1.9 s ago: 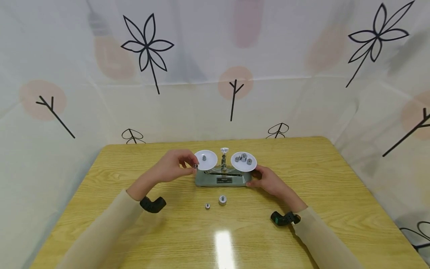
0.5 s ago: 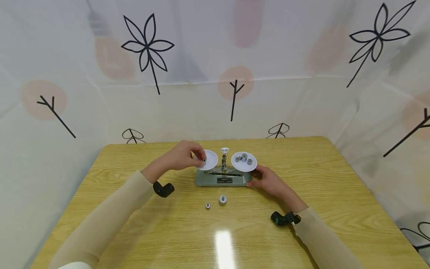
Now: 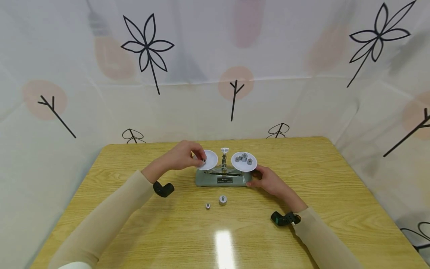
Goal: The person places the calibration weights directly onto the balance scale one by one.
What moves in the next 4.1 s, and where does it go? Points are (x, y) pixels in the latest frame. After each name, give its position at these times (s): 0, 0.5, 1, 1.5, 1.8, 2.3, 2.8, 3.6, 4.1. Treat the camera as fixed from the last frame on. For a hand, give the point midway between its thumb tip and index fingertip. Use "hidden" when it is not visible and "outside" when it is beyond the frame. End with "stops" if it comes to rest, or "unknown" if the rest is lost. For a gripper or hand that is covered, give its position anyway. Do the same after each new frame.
left hand: (210, 163) (209, 162) (206, 162) (203, 167) (204, 173) (205, 186) (206, 195) (214, 206) (215, 209)

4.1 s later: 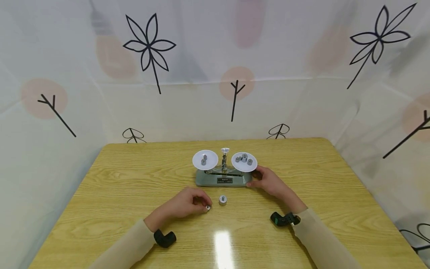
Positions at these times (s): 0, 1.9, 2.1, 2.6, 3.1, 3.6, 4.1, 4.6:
small metal calibration weight: (208, 207) (206, 204) (206, 202) (202, 198) (199, 191) (196, 179) (196, 171) (200, 166)
left hand: (216, 209) (214, 206) (213, 205) (209, 199) (206, 195) (203, 183) (203, 174) (207, 169)

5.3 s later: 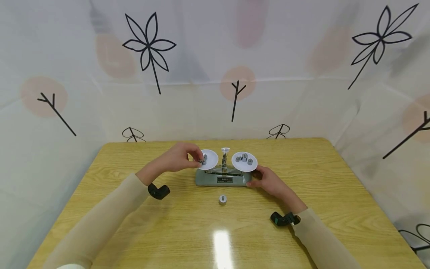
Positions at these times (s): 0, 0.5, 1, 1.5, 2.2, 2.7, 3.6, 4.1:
left hand: (207, 164) (209, 166) (208, 165) (207, 164) (210, 169) (216, 180) (223, 193) (227, 199)

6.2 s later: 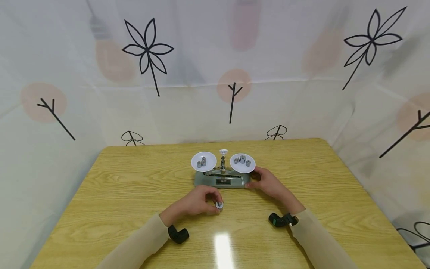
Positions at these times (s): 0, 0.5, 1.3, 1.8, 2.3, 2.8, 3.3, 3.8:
large metal calibration weight: (219, 205) (218, 203) (208, 196) (200, 187) (195, 178) (195, 170) (197, 165) (199, 162)
left hand: (227, 209) (225, 208) (215, 200) (207, 192) (201, 182) (202, 174) (204, 169) (206, 166)

